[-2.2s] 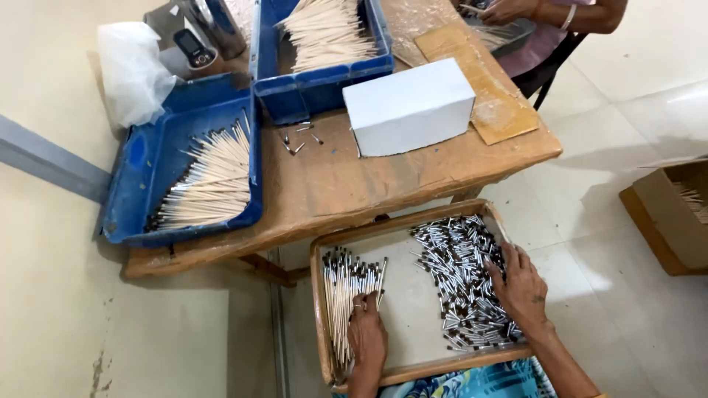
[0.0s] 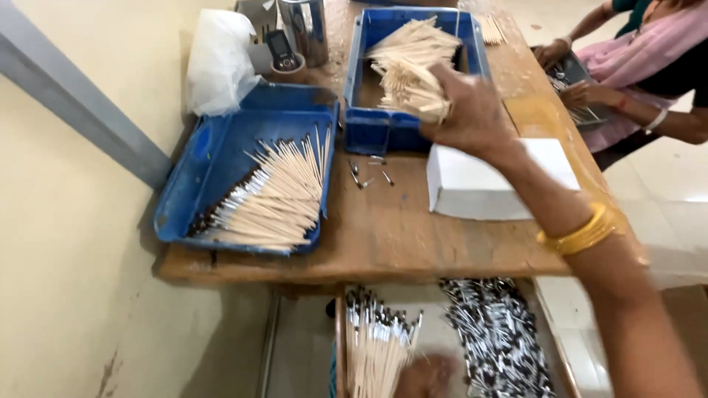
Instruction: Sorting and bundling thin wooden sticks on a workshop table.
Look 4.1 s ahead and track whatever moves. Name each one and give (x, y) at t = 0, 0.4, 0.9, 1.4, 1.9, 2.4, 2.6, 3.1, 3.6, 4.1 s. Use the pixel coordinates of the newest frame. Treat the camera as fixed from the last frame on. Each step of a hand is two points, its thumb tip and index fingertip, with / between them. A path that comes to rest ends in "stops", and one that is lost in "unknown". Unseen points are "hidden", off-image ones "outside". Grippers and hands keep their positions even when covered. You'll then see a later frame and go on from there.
large bundle of wooden sticks: (415, 91) (419, 197) (428, 213) (434, 287) outside outside outside (441, 395) (430, 394) outside
left hand: (431, 396)/(408, 363) (440, 247)/(382, 198) (448, 252)/(398, 199) (459, 316)/(445, 279) outside outside outside outside/(450, 382) outside/(437, 397) outside
right hand: (421, 128)/(422, 79) (400, 220)/(409, 184) (406, 232)/(427, 180) (406, 285)/(403, 237) outside outside (472, 371)/(456, 357) (464, 394)/(460, 383) outside outside

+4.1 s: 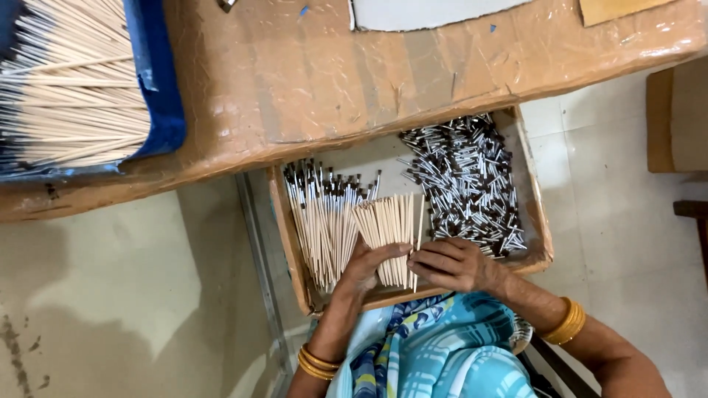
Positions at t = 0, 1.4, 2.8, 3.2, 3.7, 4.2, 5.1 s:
small bundle of wooden sticks: hidden (442, 269) (449, 225) (440, 222) (444, 216) (448, 229) (442, 266)
left hand: (403, 250)/(402, 238) (403, 244)/(398, 222) (415, 241)/(409, 210) (405, 238)/(394, 209) (409, 238)/(402, 218) (401, 235)/(391, 212) (403, 236)/(401, 219)
right hand: (425, 267)/(412, 263) (429, 266)/(408, 253) (414, 227)/(416, 224) (433, 212)/(426, 227) (436, 204)/(426, 220) (425, 239)/(430, 232) (422, 253)/(408, 246)

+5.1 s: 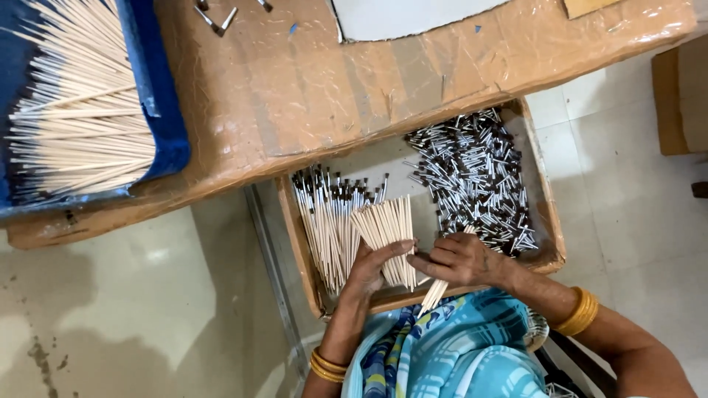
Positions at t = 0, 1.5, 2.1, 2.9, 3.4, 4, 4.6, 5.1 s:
small bundle of wooden sticks: (447, 274) (443, 226) (436, 272) (442, 268) (443, 267) (449, 223) (441, 274) (443, 275)
right hand: (427, 262)/(411, 257) (417, 236)/(416, 228) (436, 258)/(408, 251) (426, 260)/(409, 258) (424, 257)/(408, 256) (435, 215)/(427, 224) (430, 265)/(413, 258) (429, 263)/(413, 260)

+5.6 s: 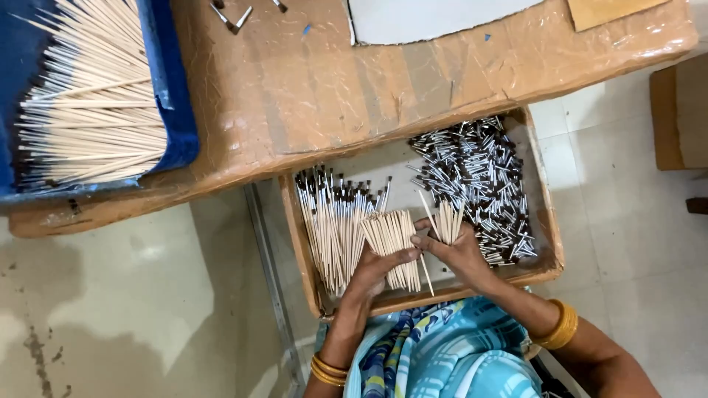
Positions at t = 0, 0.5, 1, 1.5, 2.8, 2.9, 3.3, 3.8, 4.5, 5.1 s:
small bundle of wooden sticks: (447, 228) (442, 234) (450, 229) (459, 235) (431, 286) (429, 291) (427, 288) (436, 275) (451, 238) (436, 282)
left hand: (416, 255)/(411, 225) (418, 256)/(410, 227) (411, 252)/(408, 233) (416, 260)/(397, 238) (403, 253)/(403, 239) (407, 256)/(405, 242) (408, 257)/(406, 242) (407, 254)/(398, 234) (410, 253)/(398, 226) (407, 249)/(401, 232)
right hand: (419, 242)/(418, 231) (414, 245)/(414, 241) (438, 221)/(428, 234) (445, 246)/(441, 246) (431, 272)/(409, 259) (429, 278)/(410, 264) (433, 267)/(413, 260) (424, 258)/(424, 247) (439, 249)/(439, 244) (427, 275)/(421, 255)

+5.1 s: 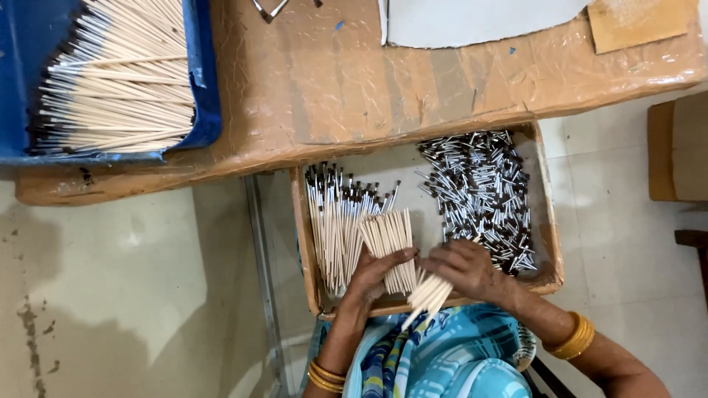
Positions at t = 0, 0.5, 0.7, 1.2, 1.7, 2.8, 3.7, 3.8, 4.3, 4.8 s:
large bundle of wooden sticks: (391, 250) (380, 248) (358, 249) (357, 256) (359, 255) (366, 254) (385, 256) stops
small bundle of wooden sticks: (436, 287) (471, 218) (467, 221) (417, 232) (414, 222) (441, 219) (450, 243) (438, 256) (445, 229) (422, 287)
single wooden stick: hidden (407, 214) (407, 214) (407, 214) (411, 210) (420, 227) hidden hidden hidden hidden
left hand: (409, 253)/(403, 236) (398, 248)/(389, 227) (373, 249)/(367, 232) (373, 256)/(368, 242) (375, 254)/(370, 241) (382, 255)/(375, 236) (402, 256)/(390, 235) (404, 255)/(396, 236) (406, 258)/(395, 231) (399, 256)/(395, 243)
right hand: (426, 280)/(423, 259) (455, 222)/(459, 228) (452, 234)/(452, 228) (436, 234)/(426, 218) (419, 229)/(422, 208) (427, 222)/(419, 225) (432, 252)/(432, 257) (424, 262)/(431, 255) (435, 226)/(423, 230) (424, 278)/(402, 267)

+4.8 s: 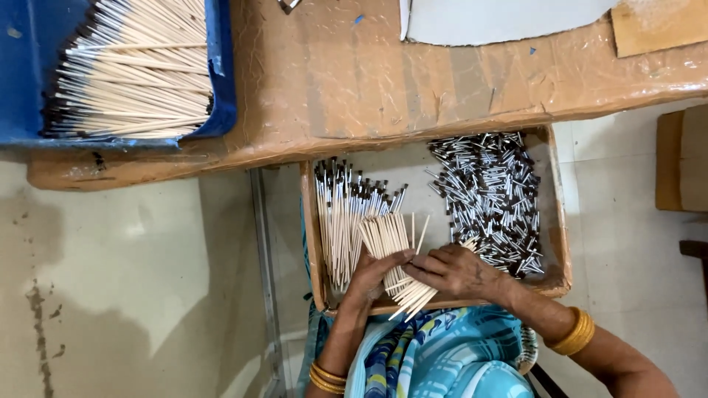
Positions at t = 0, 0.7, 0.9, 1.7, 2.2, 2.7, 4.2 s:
small bundle of wooden sticks: (428, 285) (432, 281) (431, 279) (436, 278) (442, 237) (443, 241) (446, 228)
left hand: (405, 254)/(402, 241) (405, 255)/(400, 238) (407, 253)/(402, 238) (404, 254)/(398, 238) (408, 254)/(401, 236) (406, 254)/(399, 236) (422, 249)/(406, 229)
right hand: (430, 277)/(408, 265) (432, 271)/(409, 260) (433, 270)/(412, 260) (428, 268)/(420, 259) (424, 242)/(422, 246) stops

